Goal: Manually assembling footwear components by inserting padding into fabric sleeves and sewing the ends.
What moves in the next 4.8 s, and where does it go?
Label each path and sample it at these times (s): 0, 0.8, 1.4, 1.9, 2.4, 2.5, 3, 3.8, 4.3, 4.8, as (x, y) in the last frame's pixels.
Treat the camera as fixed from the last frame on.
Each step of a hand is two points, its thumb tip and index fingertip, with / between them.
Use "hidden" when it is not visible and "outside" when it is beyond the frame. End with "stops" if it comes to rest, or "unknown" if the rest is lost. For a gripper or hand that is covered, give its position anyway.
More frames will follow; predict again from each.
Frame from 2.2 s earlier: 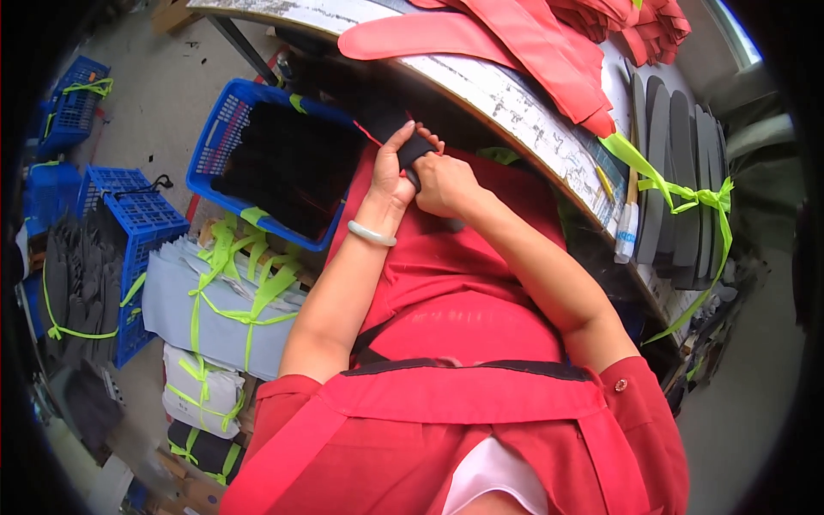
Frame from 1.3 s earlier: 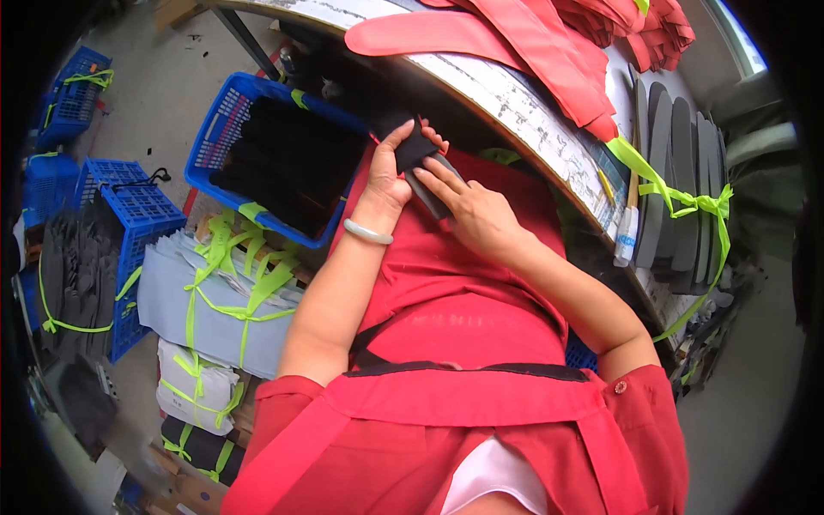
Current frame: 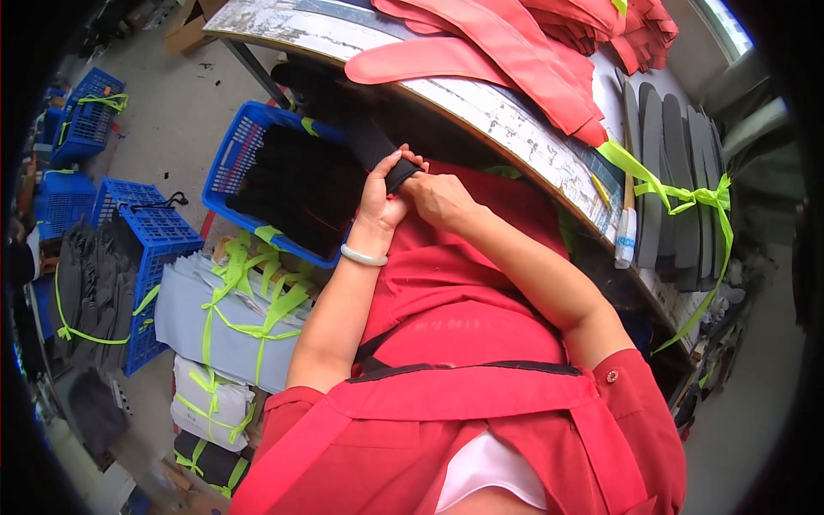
black mesh padded sleeve: (354, 126) (467, 65) (475, 71) (316, 137) (329, 136) (316, 147) (322, 140) (354, 180) (355, 202) (314, 160)
left hand: (398, 153)/(405, 146) (465, 262)/(463, 295) (428, 209)/(437, 210) (384, 170)/(400, 176) (393, 188)/(402, 187) (388, 193)/(393, 191) (436, 233)/(434, 220) (380, 209)/(387, 195) (316, 150)/(317, 150) (312, 106)/(310, 112)
right hand: (416, 195)/(409, 190) (453, 89)/(435, 98) (457, 90)/(443, 98) (424, 207)/(425, 194) (414, 248)/(416, 254) (428, 246)/(440, 250) (409, 207)/(418, 200) (424, 239)/(424, 232) (433, 250)/(427, 240) (408, 236)/(413, 231)

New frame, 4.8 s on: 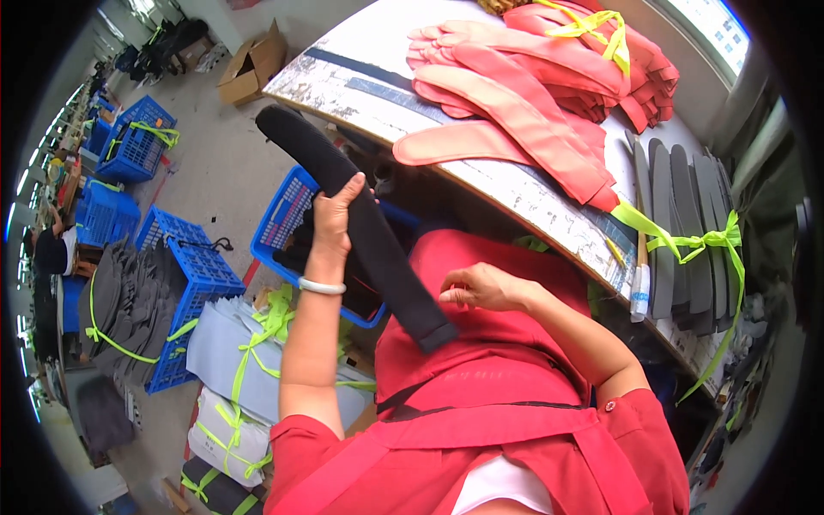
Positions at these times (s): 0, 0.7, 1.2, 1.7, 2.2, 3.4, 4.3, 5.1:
black mesh padded sleeve: (364, 225) (412, 342) (406, 357) (411, 357) (414, 350) (448, 326) (432, 325) (430, 330)
yellow-handled awl: (614, 251) (614, 251) (614, 251) (614, 251) (614, 251) (498, 289) (493, 295) (499, 309)
left hand: (364, 179)/(362, 184) (456, 291)/(454, 293) (455, 304)/(451, 301) (463, 298)/(455, 299) (443, 274)/(453, 281) (473, 275)/(475, 271) (459, 304)/(460, 290) (455, 303)/(456, 293)
right hand: (443, 295)/(447, 292) (437, 248)/(450, 251) (465, 246)/(457, 265) (447, 276)/(451, 273) (573, 228)/(574, 225) (492, 287)/(480, 289) (496, 301)/(489, 295) (500, 315)/(494, 316)

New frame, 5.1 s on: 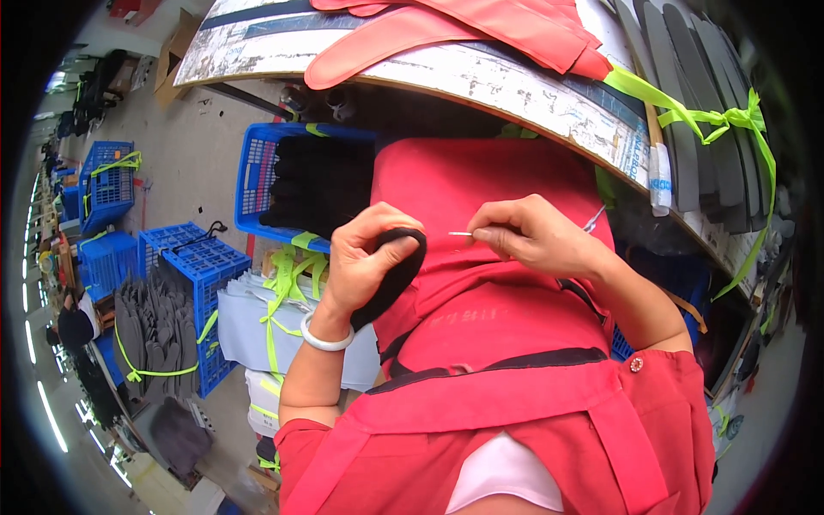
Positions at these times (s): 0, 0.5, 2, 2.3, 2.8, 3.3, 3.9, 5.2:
black mesh padded sleeve: (390, 281) (397, 275) (412, 295) (416, 291) (420, 290) (419, 291) (398, 296) (394, 301)
yellow-handled awl: (474, 234) (453, 252) (459, 227) (462, 259) (464, 261) (463, 263) (451, 250) (444, 244)
left hand: (413, 240)/(414, 225) (438, 263)/(441, 252) (450, 270)/(452, 261) (447, 271)/(452, 260) (446, 275)/(451, 263) (445, 272)/(451, 261) (428, 258)/(433, 247) (421, 247)/(424, 237)
right hand: (479, 240)/(473, 241) (463, 255)/(457, 247) (467, 227)/(462, 238) (472, 262)/(469, 259) (475, 261)/(473, 256) (470, 262)/(470, 256) (459, 250)/(454, 250) (448, 245)/(445, 251)

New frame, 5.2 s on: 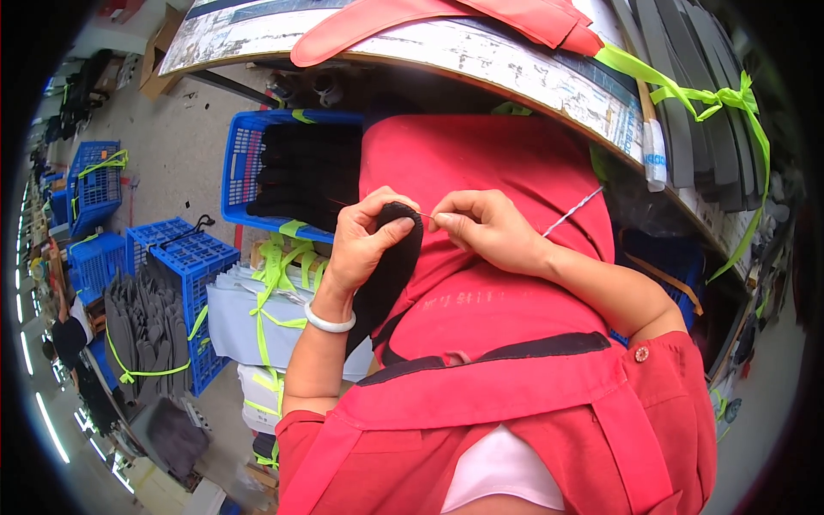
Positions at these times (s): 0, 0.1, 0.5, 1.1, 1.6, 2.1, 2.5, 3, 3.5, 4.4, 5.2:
black mesh padded sleeve: (386, 281) (388, 280) (391, 266) (407, 192) (286, 142) (270, 170) (277, 180) (271, 176) (290, 168) (326, 196) (287, 176)
yellow-handled awl: (438, 219) (437, 219) (533, 160) (620, 110) stops
left hand: (413, 224)/(416, 214) (411, 221)/(413, 212) (414, 188)/(420, 176) (389, 251)/(392, 240) (353, 195)/(357, 187) (337, 183)/(348, 164) (316, 165)/(326, 153) (325, 156)/(339, 144) (336, 149)/(351, 140) (250, 198)/(262, 189) (371, 199)/(366, 191)
right hand: (441, 221)/(438, 228) (443, 219)/(429, 234) (576, 85)/(574, 77) (452, 49)/(448, 58) (372, 227)/(374, 225) (377, 200)/(388, 205) (383, 182)/(379, 173) (395, 165)/(387, 168) (417, 156)/(415, 156) (428, 189)/(421, 185) (383, 185)/(385, 181)

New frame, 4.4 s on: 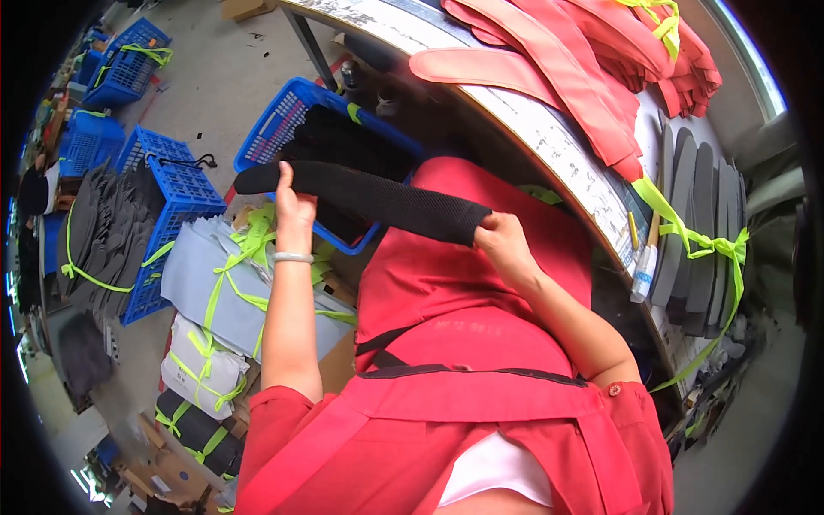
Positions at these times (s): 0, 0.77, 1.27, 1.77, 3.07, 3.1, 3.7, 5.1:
black mesh padded sleeve: (367, 196) (341, 159) (336, 177) hidden hidden hidden hidden hidden
red fabric sleeve with black lining: hidden (552, 59) (552, 59) (552, 59) (515, 197) stops
left hand: (288, 160)/(302, 158) (406, 217)/(402, 208) (379, 219)/(372, 215) (394, 234)/(400, 233) (466, 92)/(472, 91) stops
right hand: (464, 231)/(456, 225) (426, 210)/(426, 208) (428, 208)/(425, 211) (475, 201)/(473, 193) (641, 292)/(654, 277) (655, 288)/(670, 277) (670, 209)/(670, 210) (653, 244)/(671, 235)

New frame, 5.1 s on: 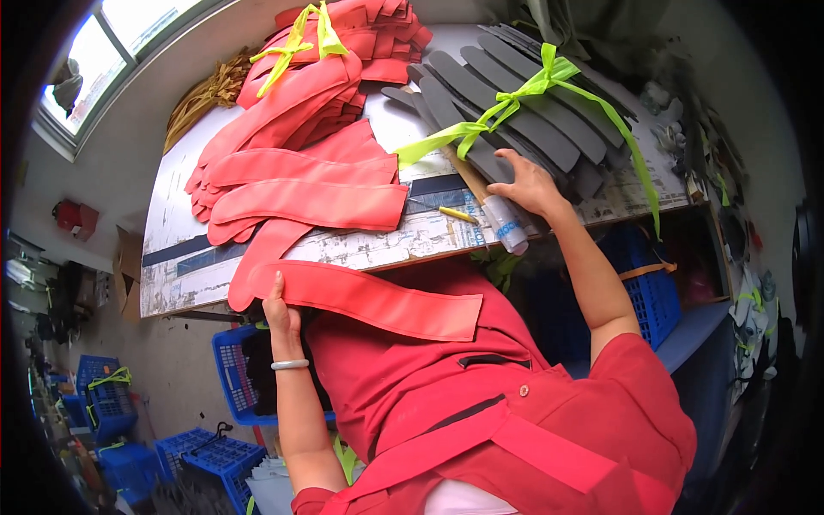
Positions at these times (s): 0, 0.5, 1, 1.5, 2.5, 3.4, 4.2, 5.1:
red fabric sleeve with black lining: (367, 297) (370, 295) (329, 299) (283, 321) (287, 324) (329, 300) (324, 303) (254, 350)
gray foam padding strip: (466, 135) (515, 190) (348, 319) (381, 354) (371, 367) (382, 358) (430, 321) (358, 393)
left hand: (278, 273)/(280, 266) (251, 275)/(266, 260) (259, 292)/(267, 285) (259, 338)/(271, 318) (265, 354)/(284, 321) (313, 353)/(321, 341) (309, 353)/(314, 357) (268, 404)/(246, 337)
right hand: (494, 189)/(502, 158) (618, 273)/(625, 186) (446, 333)/(405, 315) (307, 342)/(312, 333) (298, 342)/(307, 319) (318, 362)/(329, 353) (330, 334)/(330, 328) (279, 366)/(267, 351)

